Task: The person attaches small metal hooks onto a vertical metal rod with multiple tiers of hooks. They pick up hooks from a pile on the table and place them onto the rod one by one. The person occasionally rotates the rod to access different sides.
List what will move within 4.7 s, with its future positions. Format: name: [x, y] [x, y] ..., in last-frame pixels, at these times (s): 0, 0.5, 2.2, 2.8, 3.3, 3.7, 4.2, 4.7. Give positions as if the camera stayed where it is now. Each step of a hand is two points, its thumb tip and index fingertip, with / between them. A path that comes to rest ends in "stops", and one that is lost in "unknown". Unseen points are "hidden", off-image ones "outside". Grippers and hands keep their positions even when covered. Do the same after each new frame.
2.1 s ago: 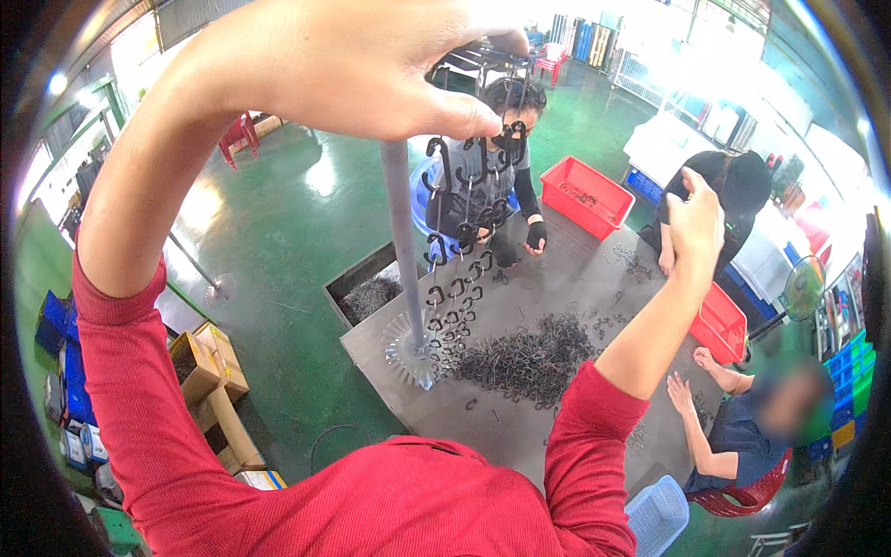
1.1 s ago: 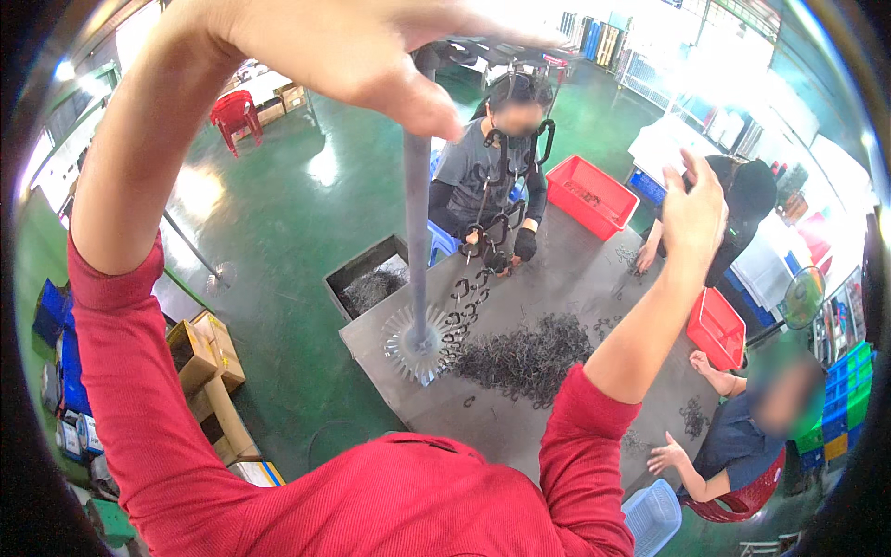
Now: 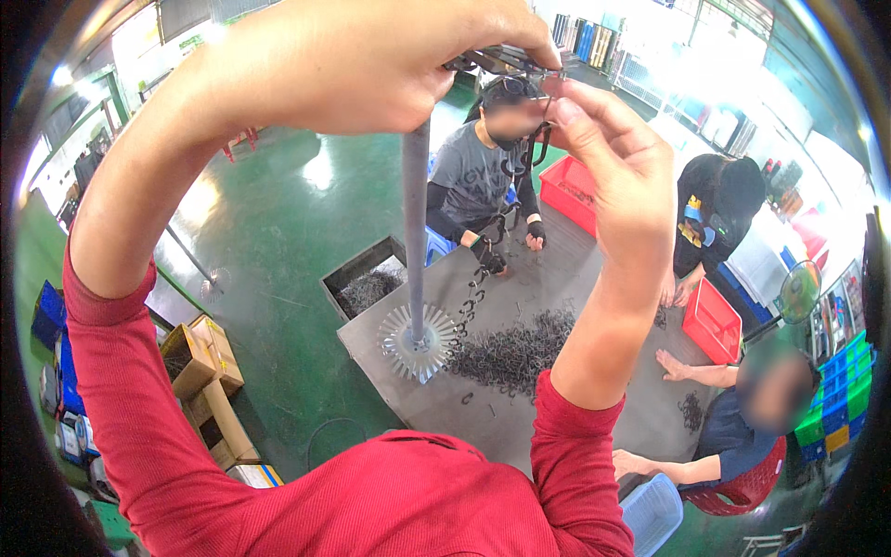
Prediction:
grey metal rod rack with spoked discs: [415, 209] [417, 215] [309, 195] [204, 228] [161, 230] [152, 234] [154, 266] [154, 266]
left hand: [442, 63]/[548, 51] [454, 50]/[585, 35] unknown
right hand: [562, 103]/[548, 86] [693, 166]/[693, 158] [232, 52]/[246, 75] [165, 213]/[174, 219] [174, 230]/[179, 213] [242, 218]/[245, 206] [313, 251]/[318, 245] [384, 395]/[397, 393]

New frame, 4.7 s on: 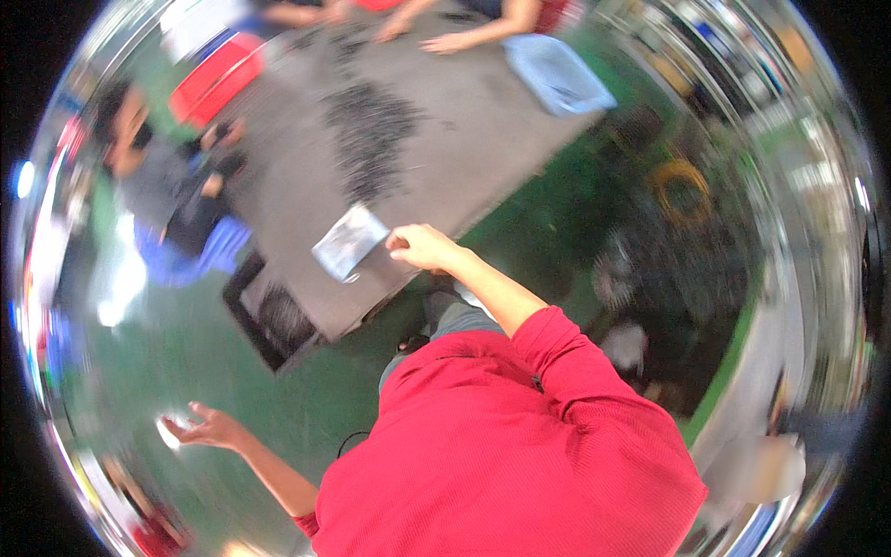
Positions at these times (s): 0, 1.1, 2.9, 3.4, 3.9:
dark rod rack hung with black hook chains: [675, 272] [740, 260] hidden hidden hidden
left hand: [189, 406]/[164, 420] [434, 165]/[426, 139] [317, 302]/[303, 302] [344, 368]/[335, 372] [332, 399]/[292, 401]
right hand: [396, 258]/[393, 248] [838, 217]/[833, 223] unknown

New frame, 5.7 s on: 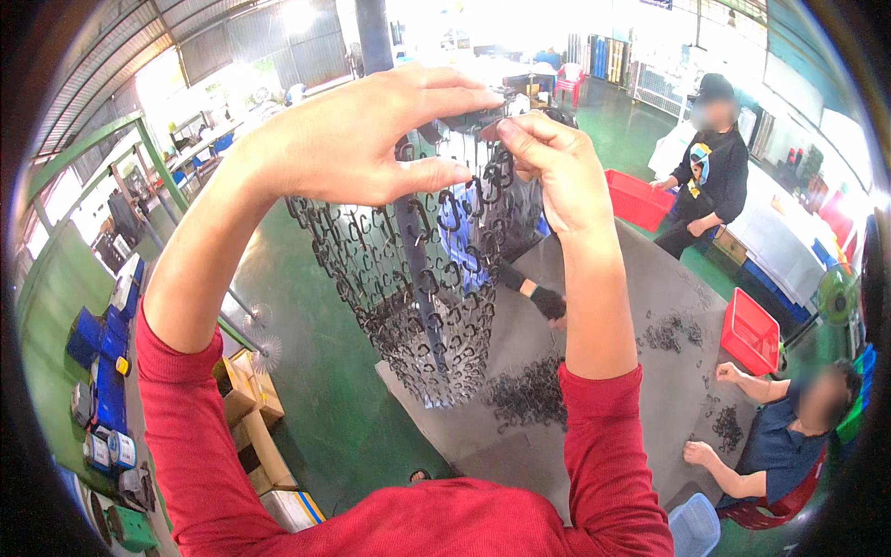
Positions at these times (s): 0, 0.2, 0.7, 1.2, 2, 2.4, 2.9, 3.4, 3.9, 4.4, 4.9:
dark rod rack hung with black hook chains: [416, 258] [415, 258] [414, 255] [415, 253] [420, 260] [398, 258] [416, 250] [421, 256] [405, 256] [421, 243] [426, 247]
left hand: [449, 176]/[496, 98] [452, 168]/[501, 97] [448, 165]/[497, 97] [457, 165]/[504, 99] [483, 184]/[502, 91] [457, 151]/[456, 73] [454, 163]/[490, 97] [462, 163]/[509, 104] [473, 150]/[486, 83] [462, 168]/[513, 103] [466, 160]/[516, 104]
right hand: [502, 129]/[489, 131] [517, 123]/[500, 128] [524, 123]/[507, 125] [537, 125]/[519, 124] [578, 137]/[555, 133] [644, 205]/[650, 200] [503, 127]/[488, 120] [524, 125]/[512, 118] [642, 185]/[647, 174] [520, 132]/[503, 124] [538, 129]/[526, 122]

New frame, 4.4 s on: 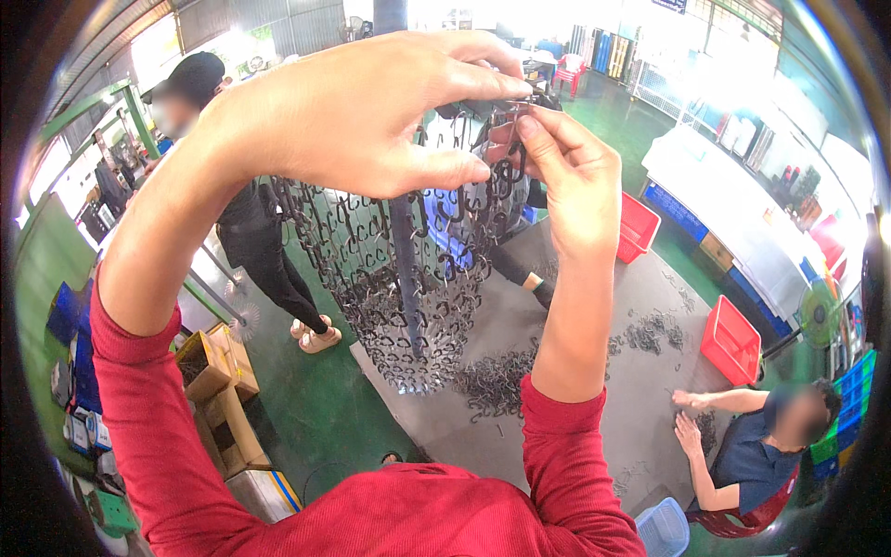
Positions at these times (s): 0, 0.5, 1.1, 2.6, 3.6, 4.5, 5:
dark rod rack hung with black hook chains: [402, 244] [408, 248] [393, 238] [394, 252] [381, 266] [392, 256] [408, 258]
left hand: [458, 158]/[526, 86] [464, 149]/[529, 88] [465, 138]/[516, 76] [460, 160]/[519, 87] [449, 163]/[511, 80] [452, 158]/[535, 89] [462, 150]/[538, 76]
right hand: [528, 120]/[509, 109] [549, 119]/[535, 109] [548, 130]/[541, 112] [523, 120]/[506, 109] [520, 121]/[501, 113] [534, 127]/[519, 115] [550, 117]/[533, 105]

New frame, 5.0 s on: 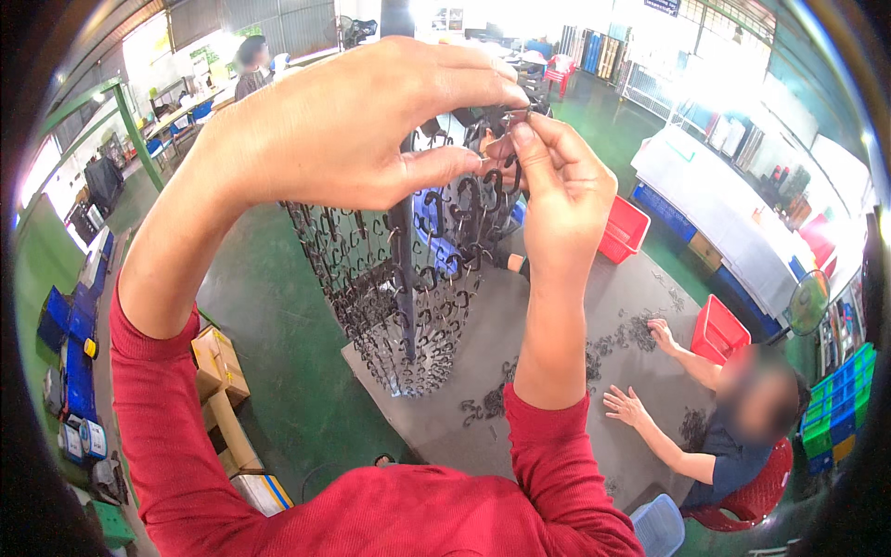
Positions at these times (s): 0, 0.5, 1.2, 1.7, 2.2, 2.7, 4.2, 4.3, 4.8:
dark rod rack hung with black hook chains: [402, 251] [422, 254] [414, 252] [412, 258] [409, 256] [423, 265] [360, 240] [363, 240] [365, 244]
left hand: [448, 157]/[514, 92] [481, 150]/[557, 91] [468, 153]/[534, 89] [473, 146]/[543, 88] [480, 150]/[533, 84] [507, 162]/[564, 93] [424, 127]/[450, 74] [427, 131]/[456, 81] [414, 156]/[469, 98]
right hand: [526, 126]/[511, 116] [599, 144]/[585, 131] [537, 127]/[519, 110] [598, 138]/[584, 126] [559, 143]/[552, 120] [575, 129]/[560, 118] [586, 188]/[597, 170] [541, 160]/[540, 141] [482, 122]/[471, 115]

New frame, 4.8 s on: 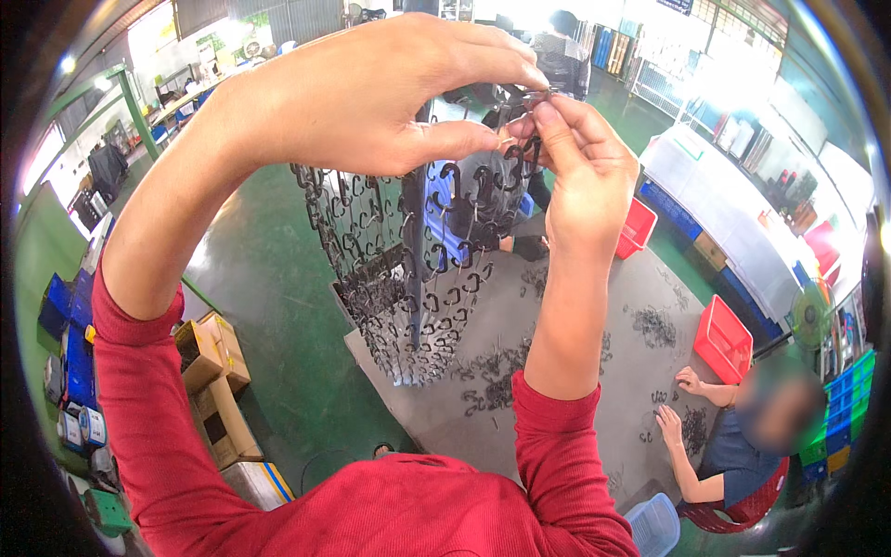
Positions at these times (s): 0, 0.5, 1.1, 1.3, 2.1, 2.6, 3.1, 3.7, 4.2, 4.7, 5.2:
dark rod rack hung with black hook chains: [412, 237] [425, 240] [404, 237] [405, 229] [394, 229] [410, 215] [394, 211] [414, 220] [411, 215] [410, 219] [427, 220]
left hand: [477, 135]/[542, 76] [534, 159]/[581, 87] [504, 140]/[544, 60] [495, 135]/[537, 65] [439, 126]/[514, 55] [448, 122]/[522, 69] [454, 105]/[525, 38] [452, 124]/[530, 66] [480, 108]/[538, 45] [442, 134]/[523, 69] [486, 142]/[564, 78]
right hand: [542, 106]/[529, 97] [587, 117]/[575, 106] [643, 182]/[655, 168] [569, 123]/[558, 108] [652, 177]/[650, 170] [535, 112]/[517, 98] [653, 171]/[661, 160] [547, 104]/[529, 94] [660, 171]/[659, 161] [537, 114]/[516, 101] [594, 129]/[582, 115]

